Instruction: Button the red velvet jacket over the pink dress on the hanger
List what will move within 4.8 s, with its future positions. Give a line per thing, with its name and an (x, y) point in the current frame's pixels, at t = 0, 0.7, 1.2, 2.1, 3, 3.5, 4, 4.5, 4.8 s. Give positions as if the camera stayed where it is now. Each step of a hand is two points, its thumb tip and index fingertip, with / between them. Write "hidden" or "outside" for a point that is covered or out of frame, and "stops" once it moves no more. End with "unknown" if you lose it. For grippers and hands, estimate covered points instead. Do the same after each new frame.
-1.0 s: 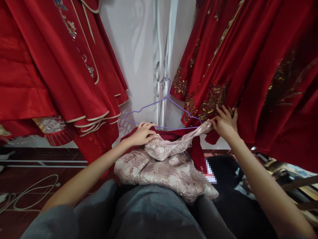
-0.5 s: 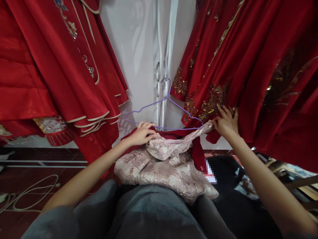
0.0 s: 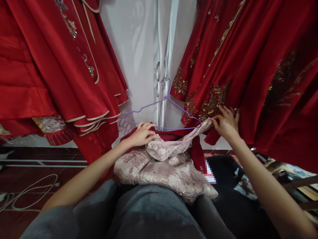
red velvet jacket: (169, 135) (169, 135) (169, 135) (169, 135) (169, 135) (127, 144) (150, 115) (154, 118) (154, 118)
left hand: (156, 137)/(156, 139) (148, 123)/(147, 125) (127, 120)/(127, 122) (126, 118)/(126, 121) (136, 119)/(138, 114) (131, 136)/(131, 134) (128, 101)/(128, 101) (142, 112)/(141, 108) (147, 112)/(145, 110)
right hand: (212, 119)/(212, 120) (192, 111)/(192, 111) (191, 112)/(191, 111) (191, 112)/(191, 111) (192, 112)/(192, 111) (192, 111)/(192, 111) (192, 111)/(192, 110) (193, 105)/(194, 110) (179, 98)/(178, 112)

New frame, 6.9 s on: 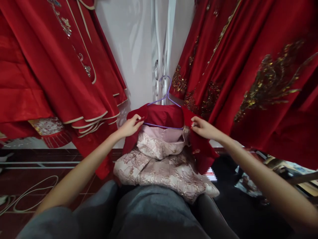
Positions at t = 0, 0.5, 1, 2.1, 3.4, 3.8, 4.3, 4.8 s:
red velvet jacket: (165, 118) (163, 131) stops
left hand: (143, 122)/(142, 122) (159, 131)/(158, 129) (158, 132)/(157, 131) (162, 130)/(161, 133) (163, 138)/(164, 133) (162, 146)/(166, 141) (154, 147)/(155, 146) (154, 148)/(151, 146)
right hand: (190, 129)/(190, 126) (166, 136)/(169, 126) (165, 132)/(164, 128) (165, 127)/(164, 124) (162, 133)/(166, 122) (171, 141)/(172, 134) (163, 145)/(164, 141) (153, 149)/(154, 143)

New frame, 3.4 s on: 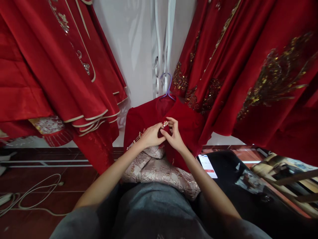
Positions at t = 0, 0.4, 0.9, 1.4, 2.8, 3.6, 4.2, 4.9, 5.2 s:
left hand: (164, 136)/(165, 131) (163, 144)/(167, 138) (155, 145)/(156, 144) (155, 146)/(152, 144) (144, 135)/(143, 132) unknown
right hand: (162, 131)/(167, 120) (172, 138)/(173, 131) (164, 143)/(165, 139) (154, 147)/(155, 141) (148, 132)/(146, 133) (157, 142)/(156, 142) (160, 152)/(159, 149) (158, 152)/(156, 150) (158, 153)/(156, 149)

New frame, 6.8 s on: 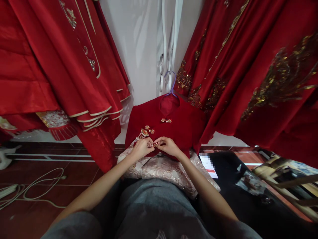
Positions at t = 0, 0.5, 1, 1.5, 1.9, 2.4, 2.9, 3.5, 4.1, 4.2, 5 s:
left hand: (152, 148)/(153, 146) (152, 148)/(153, 146) (152, 148)/(152, 145) (153, 147)/(153, 146) (150, 142)/(151, 140) (154, 150)/(153, 146) (154, 147)/(153, 147) (151, 133)/(151, 130) (152, 128)/(154, 128) (157, 127)/(158, 124) (168, 121)/(169, 120)
right hand: (157, 146)/(154, 144) (154, 145)/(153, 143) (155, 145)/(154, 143) (154, 144)/(154, 142) (159, 140)/(158, 139) (164, 145)/(164, 141) (158, 149)/(159, 147) (168, 150)/(167, 149) (171, 147)/(170, 145) (173, 146)/(172, 145) (188, 141)/(186, 138)

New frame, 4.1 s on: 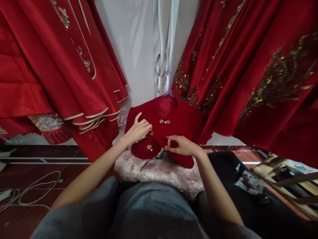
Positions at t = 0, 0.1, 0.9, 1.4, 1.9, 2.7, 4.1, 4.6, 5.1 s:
pink brocade dress: (159, 171) (159, 171) (159, 171) (159, 171) (165, 160) (165, 163) (164, 159) stops
red velvet jacket: (165, 131) (165, 131) (170, 134) (166, 132) (163, 111) (126, 143) stops
left hand: (150, 130)/(152, 130) (155, 129)/(156, 126) (166, 123)/(167, 122) (155, 118)/(160, 110) (131, 106)/(133, 104) (136, 107)/(137, 110) (128, 122)/(124, 124) (131, 119)/(127, 121) (134, 120)/(130, 119)
right hand: (170, 149)/(169, 148) (171, 148)/(170, 148) (186, 143)/(184, 139) (170, 117)/(168, 113) (190, 106)/(197, 108) (205, 118)/(201, 117) (207, 118)/(204, 116) (208, 118)/(205, 117) (210, 120)/(207, 118)

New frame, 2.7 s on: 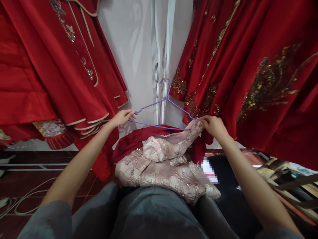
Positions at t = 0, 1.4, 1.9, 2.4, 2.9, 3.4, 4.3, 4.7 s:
left hand: (136, 112)/(137, 115) (128, 126)/(124, 128) (131, 123)/(127, 125) (134, 124)/(130, 123) unknown

